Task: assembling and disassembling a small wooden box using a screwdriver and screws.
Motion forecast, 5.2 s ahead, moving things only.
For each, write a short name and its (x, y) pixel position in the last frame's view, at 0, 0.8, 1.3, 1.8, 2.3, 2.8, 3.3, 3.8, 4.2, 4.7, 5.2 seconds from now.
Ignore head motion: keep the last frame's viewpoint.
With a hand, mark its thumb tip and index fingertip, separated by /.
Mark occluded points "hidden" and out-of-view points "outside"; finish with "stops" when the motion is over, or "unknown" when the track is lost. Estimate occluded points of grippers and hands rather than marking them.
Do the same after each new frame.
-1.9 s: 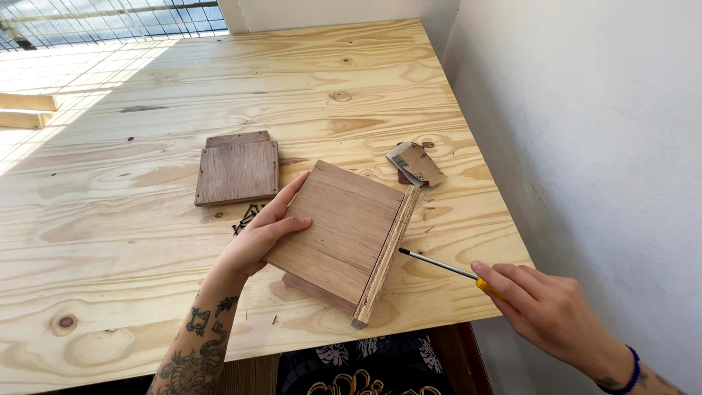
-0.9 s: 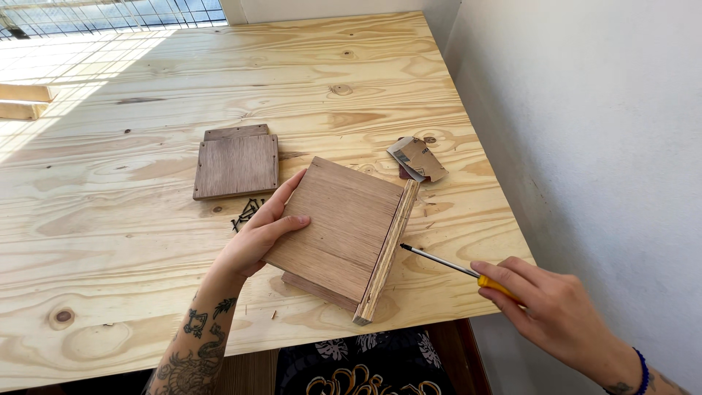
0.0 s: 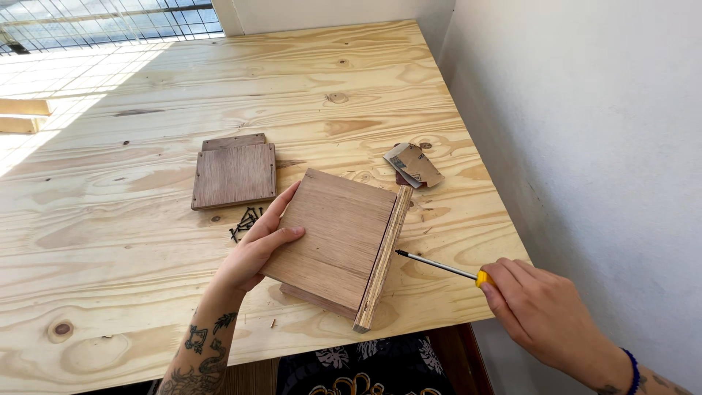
yellow-handled screwdriver: (482, 279) (481, 280) (480, 285) (478, 279) (478, 277) (479, 279) (476, 292) (468, 281) (472, 273) (483, 269) (414, 233)
light brown square plywood panel: (329, 238) (329, 242) (327, 241) (236, 183) (233, 172) stops
thick plywood panel with striped edge: (384, 258) (384, 259) (383, 259) (383, 259) (383, 259) (385, 257) (383, 256) (379, 243) stops
brown plywood panel with pink mark: (315, 301) (315, 303) (329, 263) (329, 263) (329, 263) (329, 263) (324, 256) (321, 247) stops
black screw: (398, 251) (398, 252) (397, 251) (395, 252) (397, 250) (396, 252) (396, 249) (393, 238) stops
left hand: (299, 230)/(302, 185) (298, 233)/(298, 189) (294, 234)/(294, 186) (225, 201)/(223, 194) (236, 195)/(243, 189) (402, 317)/(373, 233) (391, 297)/(377, 242) (373, 297)/(374, 232) (378, 296)/(372, 233) (381, 290)/(372, 234) (381, 289)/(368, 233)
right hand: (485, 289)/(488, 283) (486, 295)/(484, 275) (489, 289)/(469, 283) (485, 292)/(472, 270) (484, 292)/(471, 272) (483, 292)/(477, 270) (484, 296)/(473, 310) (475, 296)/(460, 274) (487, 284)/(468, 260) (485, 275)/(478, 250) (396, 242)/(396, 246)

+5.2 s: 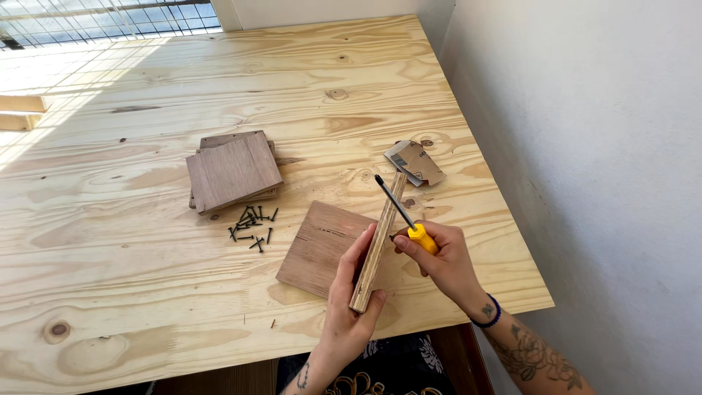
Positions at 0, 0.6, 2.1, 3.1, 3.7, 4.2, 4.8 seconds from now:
yellow-handled screwdriver: (416, 232) (406, 251) (419, 242) (425, 244) (406, 260) (421, 262) (416, 246)
left hand: (383, 288)/(370, 231) (383, 287)/(365, 233) (380, 286)/(361, 238) (380, 286)/(370, 238) (381, 286)/(368, 235) (381, 285)/(368, 236) (381, 285)/(380, 245)
right hand: (398, 240)/(398, 244) (396, 243)/(397, 236) (392, 249)/(400, 235) (394, 244)/(401, 238) (400, 243)/(403, 239) (392, 253)/(404, 237) (397, 244)/(402, 243)

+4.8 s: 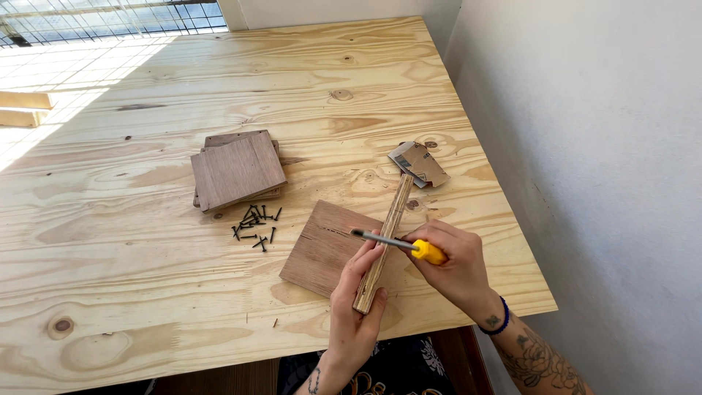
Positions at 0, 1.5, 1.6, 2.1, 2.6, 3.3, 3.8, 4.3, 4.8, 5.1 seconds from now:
yellow-handled screwdriver: (419, 249) (408, 260) (405, 267) (449, 284) (434, 315) (433, 321) (438, 308) (506, 277) (488, 273) (485, 273)
thick plywood panel with striped edge: (384, 244) (383, 243) (382, 244) (382, 245) (382, 245) (383, 244) (364, 255) (406, 269) (402, 283) (398, 290)
brown plywood panel with pink mark: (324, 247) (322, 248) (322, 248) (325, 252) (325, 252) (315, 235) (384, 212) (440, 194) (392, 212) (384, 219)
black screw: (400, 239) (397, 238) (397, 240) (406, 283) (284, 255) (243, 291) stops
black screw: hidden hidden hidden hidden hidden hidden (400, 248) (463, 249) hidden hidden
left hand: (384, 288)/(383, 248) (381, 287)/(390, 272) (380, 286)/(390, 272) (382, 306)/(376, 263) (282, 264)/(283, 261) (400, 262)/(371, 198) (346, 277)/(334, 234) (377, 319)/(358, 285) (300, 273)/(332, 247) (345, 230)/(384, 234)
right hand: (400, 247)/(405, 245) (408, 243)/(410, 245) (403, 244)/(410, 248) (404, 291)/(415, 285) (399, 331)/(392, 316) (411, 332)/(411, 329) (417, 318)/(417, 323) (485, 275)/(485, 277) (452, 279)/(461, 276) (447, 276)/(458, 277)

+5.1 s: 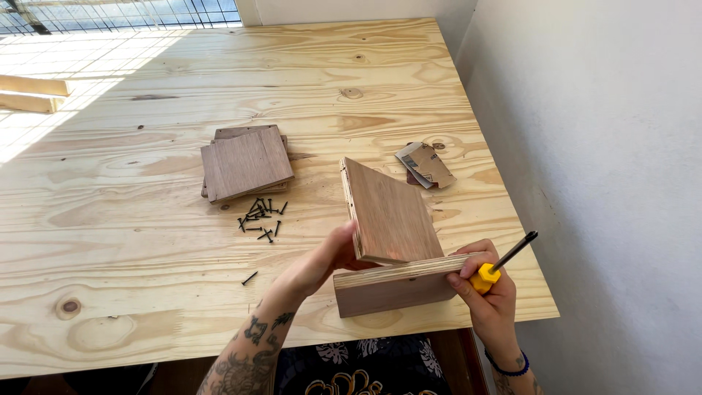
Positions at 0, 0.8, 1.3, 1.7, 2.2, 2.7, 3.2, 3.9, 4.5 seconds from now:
yellow-handled screwdriver: (489, 273) (478, 279) (472, 322) (467, 324) (468, 328) (479, 326) (478, 322) (481, 324) (488, 342)
thick plywood panel with striped edge: (401, 285) (391, 267) (393, 269) (394, 269) (396, 272) (396, 272) (397, 271) (397, 268) (410, 277)
brown plywood panel with pink mark: (391, 214) (345, 226) (346, 227) (346, 227) (347, 230) (346, 231) (343, 230) (343, 231) (359, 232)
black screw: hidden hidden (411, 267) (406, 270) (407, 273) (408, 275) (408, 272) (409, 270) (421, 279)
left hand: (352, 223)/(389, 230) (358, 293)/(355, 256) (362, 299)/(360, 261) (360, 299)/(361, 267) (367, 302)/(373, 271) (374, 307)/(374, 274) (374, 306)/(375, 277) (377, 305)/(377, 277) (383, 310)/(387, 282)
right hand: (451, 275)/(462, 275) (457, 287)/(464, 283) (477, 329)/(473, 338) (475, 328)/(469, 341) (476, 326)/(471, 342) (482, 336)/(482, 328) (494, 324)/(470, 311) (485, 344)/(477, 310) (491, 330)/(451, 312)

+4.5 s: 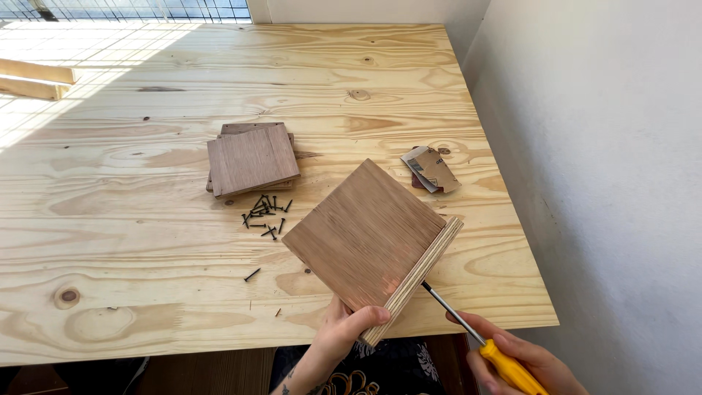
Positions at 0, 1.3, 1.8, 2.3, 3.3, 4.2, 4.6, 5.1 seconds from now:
yellow-handled screwdriver: (488, 348) (480, 324) (482, 313) (485, 312) (490, 307) (501, 302) (516, 309) (458, 280)
thick plywood panel with striped edge: (414, 280) (395, 269) (394, 268) (396, 269) (396, 271) (397, 271) (402, 273) (411, 274)
brown plywood panel with pink mark: (364, 234) (341, 232) (339, 232) (339, 233) (338, 235) (337, 235) (335, 239) (342, 239)
black screw: (423, 283) (406, 269) (405, 268) (408, 271) (409, 270) (410, 271) (414, 272) hidden
left hand: (385, 312)/(389, 285) (369, 301)/(372, 277) (368, 302)/(370, 277) (373, 305)/(378, 280) (375, 307)/(372, 279) (373, 307)/(372, 281) (379, 309)/(372, 282) (390, 306)/(392, 276)
right hand: (492, 336)/(452, 317) (475, 336)/(464, 303) (492, 329)/(468, 304) (492, 317)/(469, 309) (500, 314)/(474, 289) (515, 297)/(502, 289) (473, 292)/(469, 276) (428, 258)/(429, 289)

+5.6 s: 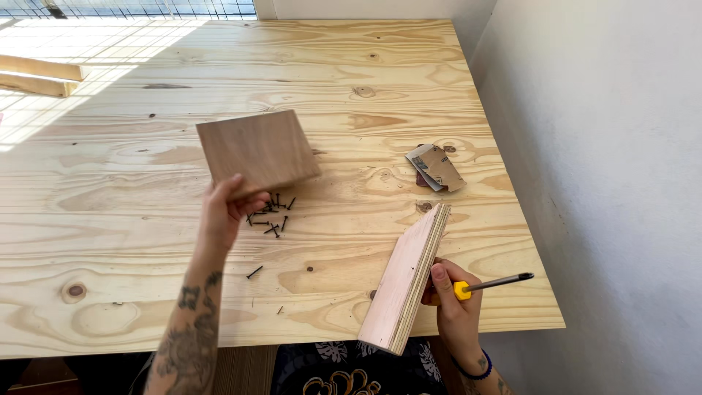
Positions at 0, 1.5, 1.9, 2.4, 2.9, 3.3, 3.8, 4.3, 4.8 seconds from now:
yellow-handled screwdriver: (462, 291) (443, 309) (457, 290) (443, 314) (458, 292) (448, 307) (436, 318) (454, 292) (461, 292)
black screw: hidden (427, 265) (426, 269) (426, 275) (415, 272) (414, 272) (417, 275) stops
left hand: (244, 179)/(247, 177) (346, 295)/(344, 257) (391, 322)/(390, 276) (397, 327)/(393, 280) (390, 317)/(386, 277) (390, 318)/(384, 277) (391, 319)/(388, 279) (397, 317)/(394, 275) (393, 316)/(399, 267)
right hand: (436, 265)/(426, 289) (419, 272)/(428, 273) (428, 273)/(416, 288) (429, 275)/(429, 272) (419, 277)/(413, 284) (410, 284)/(416, 270) (430, 286)/(419, 280) (418, 276)/(413, 290) (426, 275)/(417, 296)

